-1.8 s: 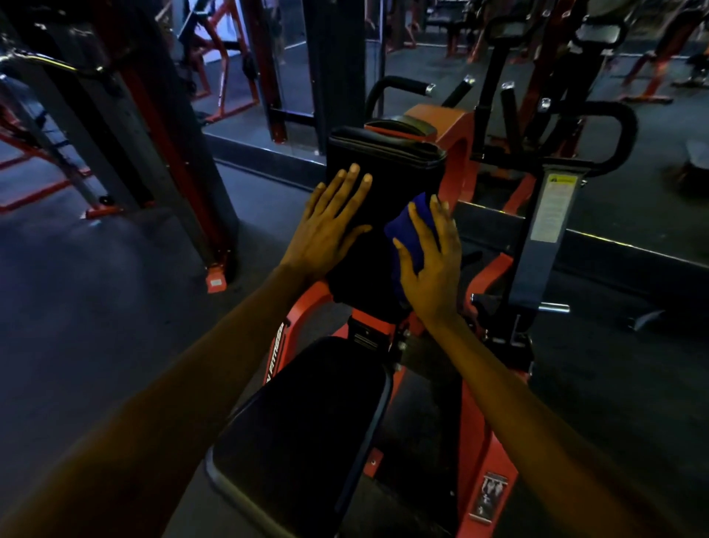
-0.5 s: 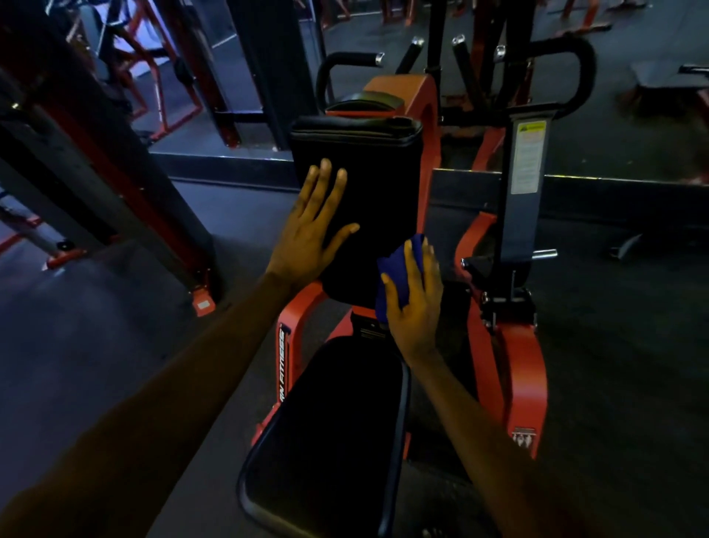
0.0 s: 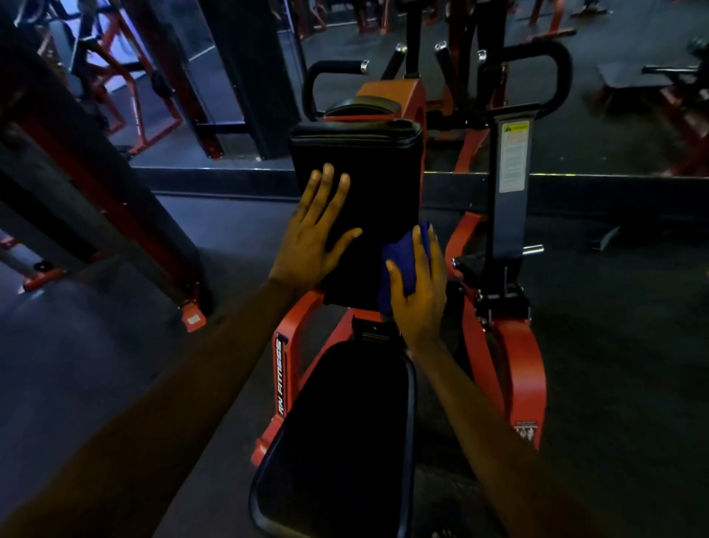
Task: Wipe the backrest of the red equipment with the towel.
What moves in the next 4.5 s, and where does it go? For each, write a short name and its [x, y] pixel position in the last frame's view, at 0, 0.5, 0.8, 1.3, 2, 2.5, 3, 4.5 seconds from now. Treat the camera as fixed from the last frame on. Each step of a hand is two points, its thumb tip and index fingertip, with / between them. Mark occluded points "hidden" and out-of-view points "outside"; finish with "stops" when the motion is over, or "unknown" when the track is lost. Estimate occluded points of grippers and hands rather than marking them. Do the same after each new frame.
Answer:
blue towel: [403, 264] [403, 301] [400, 311] [380, 306] [361, 304] [394, 272] [399, 239] [676, 358]
left hand: [353, 225]/[333, 178] [350, 225]/[337, 178] [350, 224]/[338, 178] [347, 226]/[338, 179] [347, 226]/[336, 179] [347, 226]/[337, 180] [346, 227]/[337, 182] [661, 240]/[673, 226]
right hand: [393, 261]/[420, 232] [388, 309]/[388, 278] [373, 310]/[357, 282] [351, 305]/[329, 281] [332, 310]/[315, 292] [393, 264]/[389, 233] [387, 238]/[411, 206] outside

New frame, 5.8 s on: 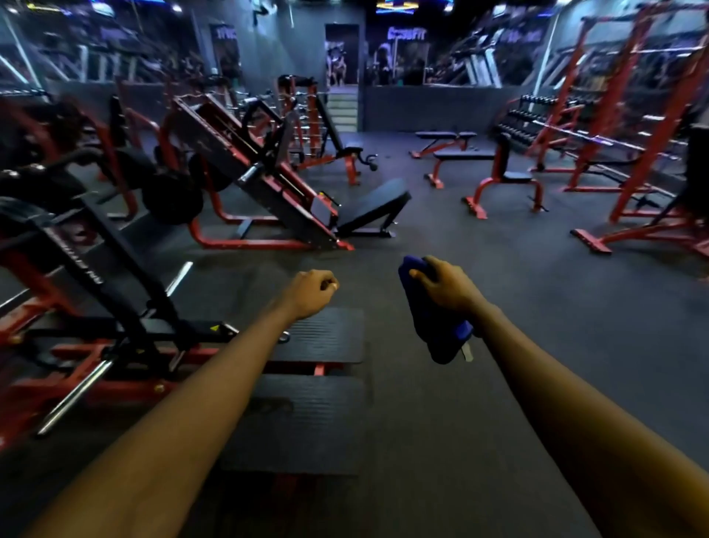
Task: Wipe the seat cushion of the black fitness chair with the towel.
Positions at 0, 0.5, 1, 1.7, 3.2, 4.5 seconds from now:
blue towel: [433, 311] [462, 246] [475, 209] [468, 176] [430, 143] [408, 146]
left hand: [331, 288]/[334, 291] [375, 225]/[379, 227] [407, 199]/[409, 202] [416, 168]/[417, 170] [402, 140]/[403, 142] [389, 145]/[390, 147]
right hand: [414, 272]/[419, 270] [450, 216]/[453, 219] [466, 189]/[467, 192] [460, 159]/[461, 162] [425, 134]/[425, 135] [401, 140]/[400, 141]

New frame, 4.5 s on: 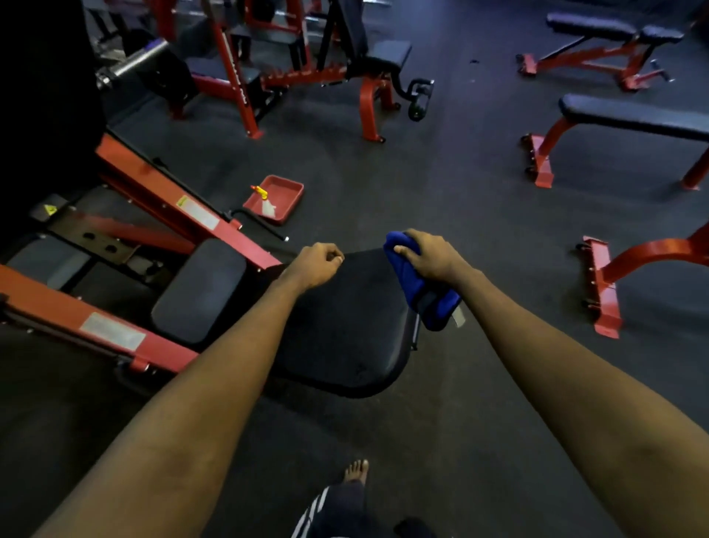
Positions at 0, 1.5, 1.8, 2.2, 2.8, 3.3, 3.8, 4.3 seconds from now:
blue towel: [421, 282] [362, 256] [372, 271] [387, 332] [362, 352] [353, 364] [369, 365] [372, 361]
left hand: [336, 261]/[341, 263] [317, 310]/[316, 308] [345, 326]/[343, 324] [376, 377]/[361, 382] [378, 378]/[362, 386] [380, 379]/[362, 389] stops
right hand: [397, 248]/[399, 238] [339, 258]/[327, 257] [354, 279]/[341, 280] [380, 345]/[362, 348] [359, 366]/[344, 366] [350, 379]/[337, 379] [366, 384]/[352, 386] [370, 377]/[355, 381]

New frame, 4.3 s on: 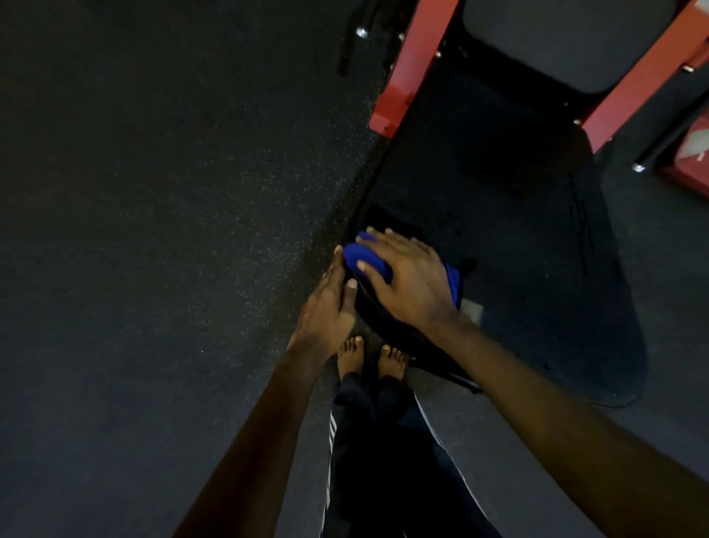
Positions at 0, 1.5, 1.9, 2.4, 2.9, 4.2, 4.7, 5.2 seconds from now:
blue towel: [397, 271] [392, 217] [408, 251] [410, 294] [418, 330] [403, 329] [441, 356] [476, 374]
left hand: [351, 282]/[341, 248] [356, 269]/[346, 235] [357, 267]/[346, 236] [350, 273]/[346, 237] [346, 266]/[346, 237] [353, 266]/[346, 238] [366, 314]/[364, 282] [378, 319]/[374, 286]
right hand: [366, 262]/[364, 235] [366, 208]/[372, 194] [372, 232]/[381, 215] [377, 282]/[380, 256] [377, 329]/[368, 301] [367, 331]/[352, 302] [407, 350]/[395, 325] [450, 369]/[439, 347]

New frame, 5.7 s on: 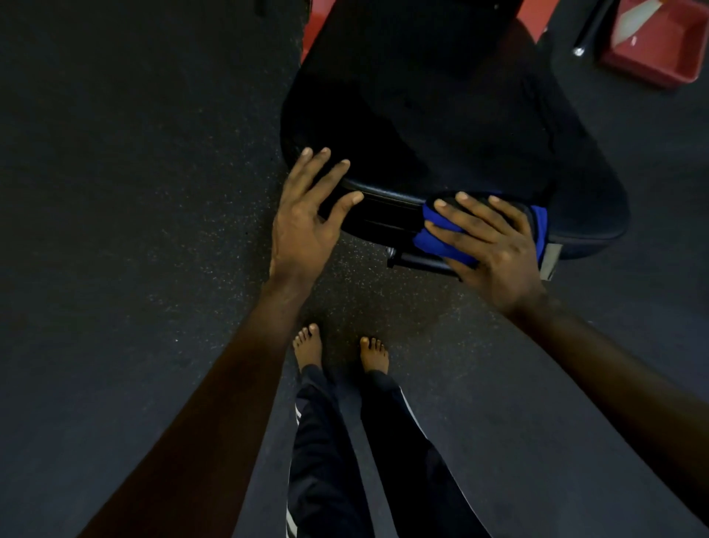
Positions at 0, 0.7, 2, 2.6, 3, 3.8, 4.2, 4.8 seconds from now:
blue towel: [479, 233] [499, 237] [526, 249] [554, 262] [540, 262] [579, 264] [575, 261] [603, 263]
left hand: [353, 196]/[340, 164] [379, 207]/[369, 176] [435, 219]/[441, 194] [467, 222]/[470, 199] [502, 232]/[509, 210] [519, 237]/[532, 204] [541, 236]/[542, 206] [542, 234]/[546, 208]
right hand: [443, 240]/[431, 210] [460, 239]/[452, 209] [495, 259]/[492, 228] [544, 260]/[564, 231] [534, 260]/[557, 233] [601, 243]/[622, 230] [612, 242]/[630, 225] [633, 233]/[639, 215]

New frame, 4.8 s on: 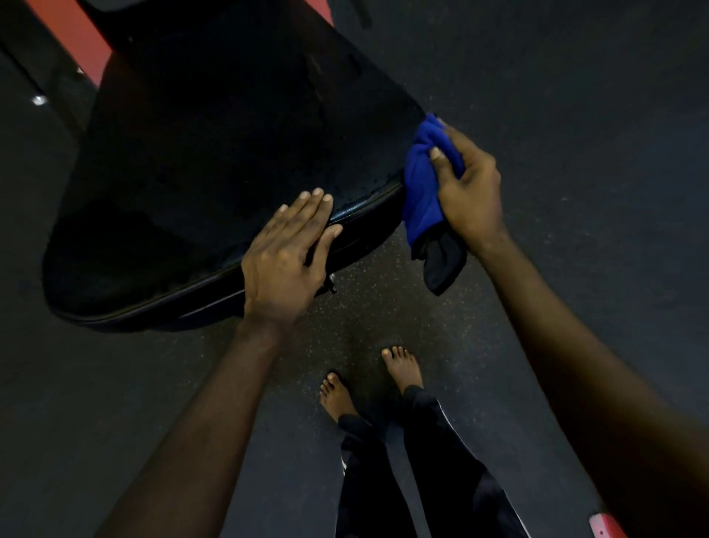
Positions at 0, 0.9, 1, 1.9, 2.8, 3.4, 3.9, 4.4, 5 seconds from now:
blue towel: [430, 200] [427, 202] [420, 217] [373, 242] [260, 274] [220, 301] [227, 279] [202, 259] [203, 253]
left hand: [329, 226]/[318, 198] [288, 239]/[272, 209] [258, 249]/[244, 221] [199, 253]/[192, 230] [145, 271]/[140, 251] [115, 284]/[110, 263] [114, 283]/[108, 262] [95, 292]/[88, 269] [94, 292]/[87, 270]
right hand: [429, 155]/[430, 129] [408, 144]/[396, 126] [374, 172]/[360, 152] [338, 188]/[334, 166] [189, 241]/[181, 227] [156, 263]/[146, 248] [160, 246]/[153, 238] [133, 233]/[130, 220] [123, 249]/[142, 219]

